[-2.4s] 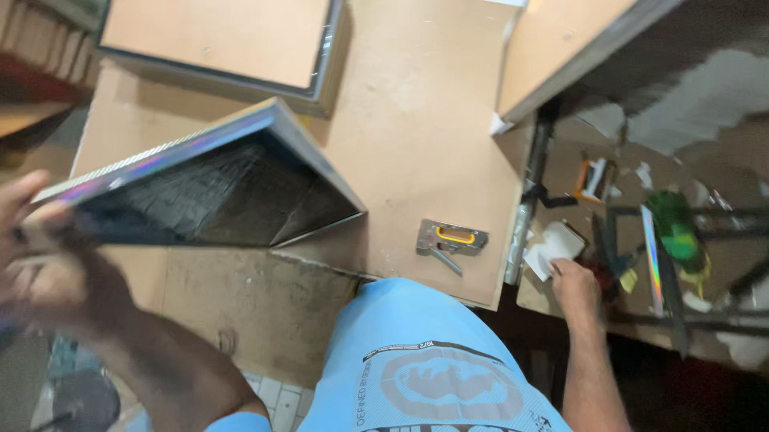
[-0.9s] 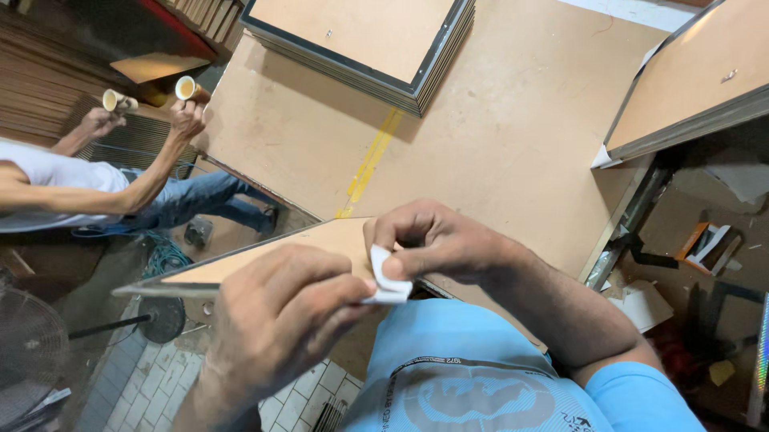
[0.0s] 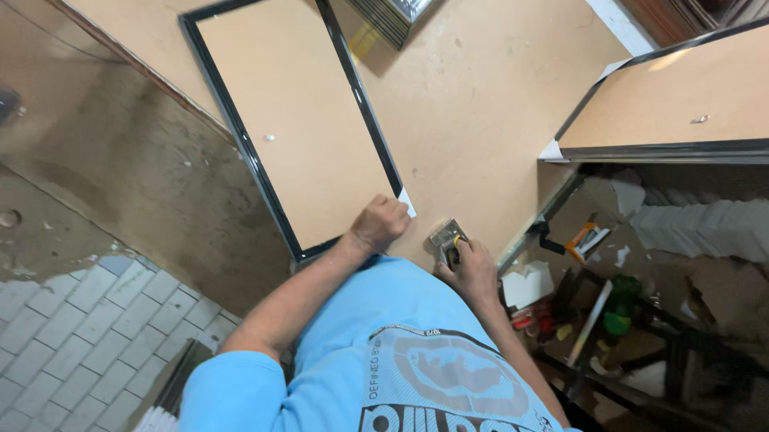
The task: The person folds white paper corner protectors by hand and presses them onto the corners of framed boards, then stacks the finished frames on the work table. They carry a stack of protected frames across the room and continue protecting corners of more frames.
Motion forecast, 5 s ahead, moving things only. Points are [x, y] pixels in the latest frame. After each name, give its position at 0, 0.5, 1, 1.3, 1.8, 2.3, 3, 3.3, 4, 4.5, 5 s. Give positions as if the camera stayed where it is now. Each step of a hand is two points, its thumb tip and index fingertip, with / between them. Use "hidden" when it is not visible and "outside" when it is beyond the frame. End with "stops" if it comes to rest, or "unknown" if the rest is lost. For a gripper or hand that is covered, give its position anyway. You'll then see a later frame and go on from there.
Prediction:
black-edged framed board: [294, 126] [306, 152] [310, 149] [307, 134] [323, 146] [387, 171] [397, 109] [403, 99] [402, 86] [360, 77] [309, 89]
metal staple gun with yellow trim: [448, 241] [427, 232] [423, 232] [463, 237] [493, 246] [493, 246] [493, 246] [493, 246] [493, 246] [493, 246] [470, 227]
white paper corner protector: [407, 202] [405, 210] [406, 209] [404, 208] [436, 210] [470, 215] [488, 213] hidden hidden hidden [454, 120]
white paper corner protector: hidden hidden hidden hidden hidden [536, 295] [515, 210] [479, 167] [479, 153] [454, 174] [468, 181]
left hand: [400, 222]/[397, 222] [402, 225]/[401, 206] [401, 224]/[398, 206] [288, 175]/[252, 161] [308, 175]/[305, 156] [404, 145]/[388, 133] [470, 177]/[488, 164] [472, 174]/[500, 140] [472, 156]/[488, 144] [456, 181]/[477, 160] [444, 191]/[446, 182]
right hand: [444, 264]/[458, 244] [423, 241]/[439, 241] [414, 237]/[436, 242] [434, 250]/[453, 237] [430, 232]/[446, 214] [506, 305]/[528, 302] [512, 240]/[516, 238] [465, 189]/[471, 188] [464, 176]/[470, 176] [457, 166]/[446, 168] [443, 239]/[472, 218]

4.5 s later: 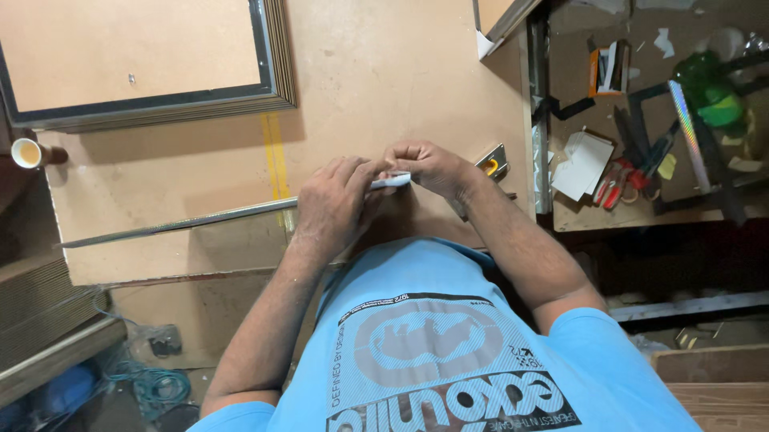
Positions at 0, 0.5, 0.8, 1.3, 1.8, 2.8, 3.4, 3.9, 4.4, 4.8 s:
black-edged framed board: [240, 216] [243, 230] [280, 219] [273, 225] [274, 225] [259, 244] [336, 370] [369, 285] [389, 294] [332, 337]
metal staple gun with yellow trim: [490, 167] [466, 181] [473, 188] [446, 207] [426, 207] [487, 177] stops
white paper corner protector: hidden [349, 144] [337, 105] [338, 104] [338, 105] [301, 134] hidden hidden hidden hidden
white paper corner protector: [390, 180] [403, 176] [401, 173] [407, 191] [406, 191] [375, 194] [427, 199] [497, 206] [513, 243] hidden
white paper corner protector: hidden hidden hidden hidden hidden hidden hidden [599, 163] [534, 130] [390, 214]
left hand: [388, 194]/[384, 166] [395, 200]/[390, 193] [412, 196]/[408, 198] [408, 210]/[400, 195] [406, 207]/[399, 192] [194, 350]/[202, 345] [402, 346]/[397, 311] [345, 286]/[336, 265] [384, 261]/[392, 232] [389, 253]/[335, 240]
right hand: [393, 165]/[389, 170] [456, 207]/[462, 171] [474, 216]/[468, 183] [440, 218]/[457, 213] [415, 213]/[435, 210] [396, 215]/[383, 200] [513, 184]/[526, 149] [586, 182]/[586, 182] [599, 143]/[592, 122] [425, 204]/[438, 172]

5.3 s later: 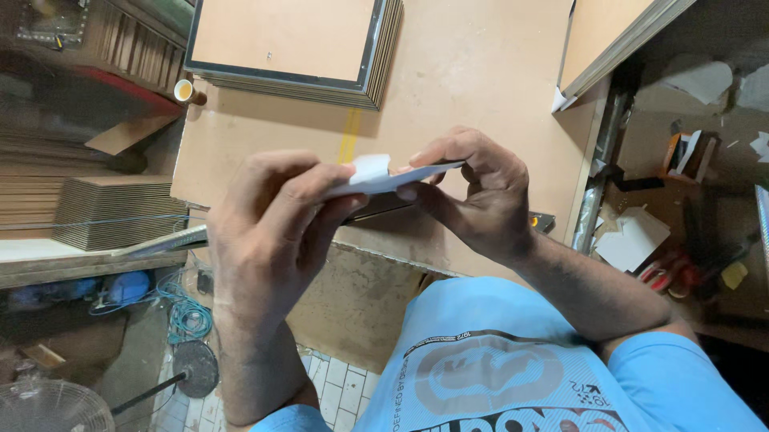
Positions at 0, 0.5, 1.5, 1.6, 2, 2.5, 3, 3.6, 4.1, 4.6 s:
black-edged framed board: [342, 210] [267, 286] [345, 251] [340, 231] [345, 212] [345, 215] [346, 217] [346, 212] [303, 202] [288, 191]
metal staple gun with yellow trim: [540, 222] [540, 222] [540, 222] [540, 222] [504, 222] [493, 227] [488, 231] [528, 214] stops
white paper corner protector: hidden hidden [253, 224] [248, 212] [254, 201] hidden hidden [248, 199] [178, 183] [163, 162]
white paper corner protector: hidden hidden [303, 156] [295, 143] [296, 130] hidden hidden [292, 128] hidden hidden
white paper corner protector: [384, 175] [404, 287] [449, 238] [449, 231] [454, 218] [452, 225] [451, 225] [451, 223] hidden hidden
left hand: [360, 197]/[343, 170] [386, 307]/[381, 273] [443, 267]/[443, 270] [448, 254]/[447, 258] [459, 235]/[457, 236] [458, 239]/[448, 219] [458, 239]/[449, 221] [338, 250]/[315, 245] [331, 192]/[318, 187] [398, 191]/[378, 192]
right hand: [409, 194]/[421, 169] [380, 254]/[391, 253] [432, 193]/[434, 184] [456, 214]/[459, 192] [509, 241]/[514, 222] [487, 239]/[510, 233] [472, 243]/[495, 238] [461, 250]/[454, 231] [542, 216]/[575, 191] [616, 242]/[623, 236]

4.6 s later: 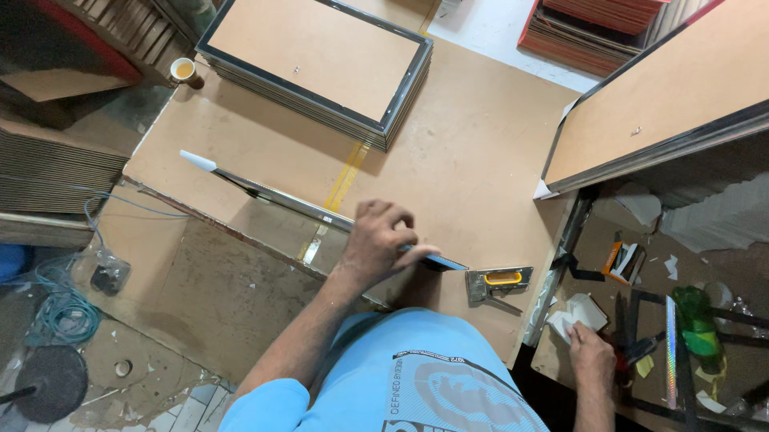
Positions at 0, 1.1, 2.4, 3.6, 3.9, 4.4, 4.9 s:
black-edged framed board: [318, 222] [425, 196] [305, 203] [311, 225] [312, 225] [310, 223] [392, 174]
metal staple gun with yellow trim: [497, 284] [497, 284] [498, 284] [458, 291] [461, 290] [463, 289] [468, 291]
white paper corner protector: [198, 161] [335, 143] [180, 200] [235, 284] [238, 283] [227, 264] [418, 302]
white paper corner protector: hidden hidden hidden [235, 196] [236, 195] [233, 195] [363, 68]
white paper corner protector: hidden hidden [445, 219] [430, 178] [434, 177] [429, 177] [471, 153]
white paper corner protector: [565, 324] [457, 234] [470, 242] [442, 262] [443, 263] [440, 265] [467, 240]
left hand: [430, 250]/[407, 245] [462, 233]/[472, 202] [446, 252]/[444, 246] [430, 278]/[428, 265] [427, 274]/[426, 256] [222, 237]/[214, 247] [285, 259]/[334, 215]
right hand: [566, 327]/[571, 323] [463, 251]/[471, 251] [479, 288]/[501, 266] [437, 287]/[454, 292] [442, 286]/[459, 292] [443, 283]/[459, 278] [413, 265]/[440, 239]

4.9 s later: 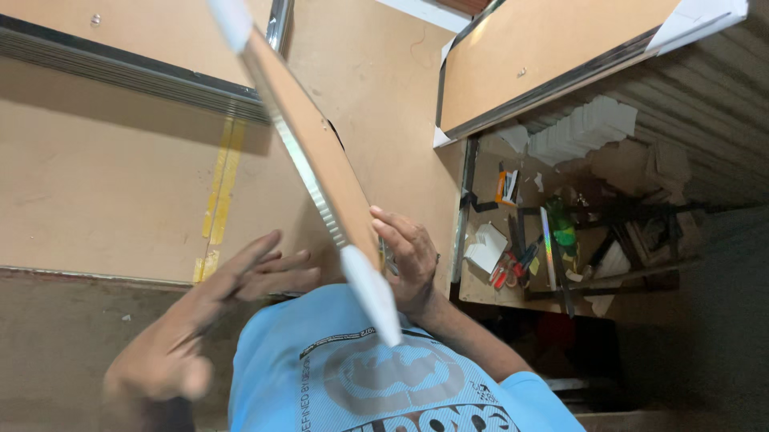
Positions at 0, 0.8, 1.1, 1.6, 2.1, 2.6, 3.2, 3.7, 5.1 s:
black-edged framed board: [318, 168] [529, 8] [545, 12] [561, 37] [497, 116] stops
black-edged framed board: [132, 26] [132, 26] [132, 26] [132, 26] [132, 26] [132, 26] outside [196, 109] hidden
white paper corner protector: [370, 294] [606, 15] [652, 11] [667, 44] [650, 29] hidden hidden hidden hidden
white paper corner protector: [362, 110] [440, 48] [444, 46] [441, 51] [435, 43] [435, 43] [435, 43] [435, 43] hidden
white paper corner protector: [383, 204] [434, 140] [437, 134] [434, 139] stops
left hand: [213, 320]/[253, 233] [262, 285]/[248, 248] [258, 282]/[250, 251] [253, 286]/[251, 252] [251, 281]/[249, 250] [250, 127]/[264, 102] [253, 96]/[252, 97] [302, 213]/[309, 201] unknown
right hand: [358, 259]/[379, 223] [511, 58]/[514, 67] [533, 49]/[536, 57] [429, 136]/[478, 142] [404, 143]/[453, 142] [363, 198]/[412, 157] [360, 199]/[408, 153] [357, 199]/[402, 150] [397, 208]/[419, 188]

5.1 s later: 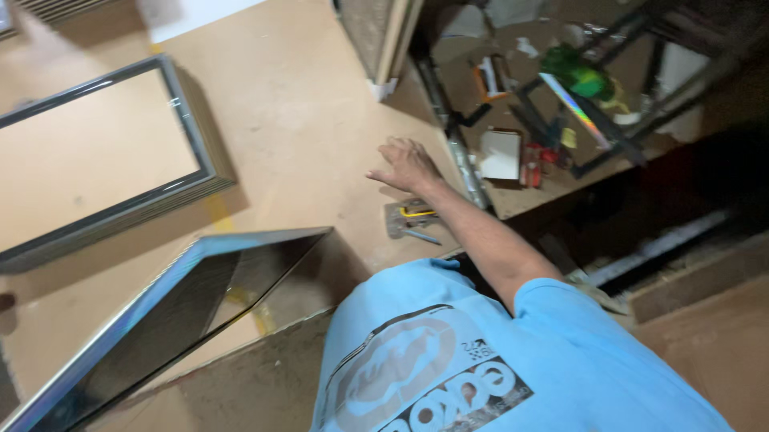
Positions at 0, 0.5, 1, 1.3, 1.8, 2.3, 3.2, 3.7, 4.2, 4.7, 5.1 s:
black-edged framed board: hidden hidden hidden [207, 305] [152, 364] [237, 340] [245, 300] [283, 307] [285, 305] [271, 297] [269, 282]
metal staple gun with yellow trim: [411, 218] [411, 218] [411, 218] [411, 218] hidden hidden [405, 214] [434, 206] [417, 221] [431, 182] [434, 156]
white paper corner protector: hidden [519, 157] [485, 121] [355, 198] [208, 292] [233, 334] [346, 263] [353, 270] [354, 271] [349, 277] [334, 242]
right hand: [370, 179]/[381, 146] [508, 182]/[515, 162] [498, 140]/[494, 137] [400, 182]/[399, 170] [281, 246]/[276, 230] [278, 288]/[274, 283] [407, 248]/[394, 218] [424, 230]/[430, 217] [395, 256]/[408, 241] [406, 226]/[413, 205] [371, 251]/[371, 240]

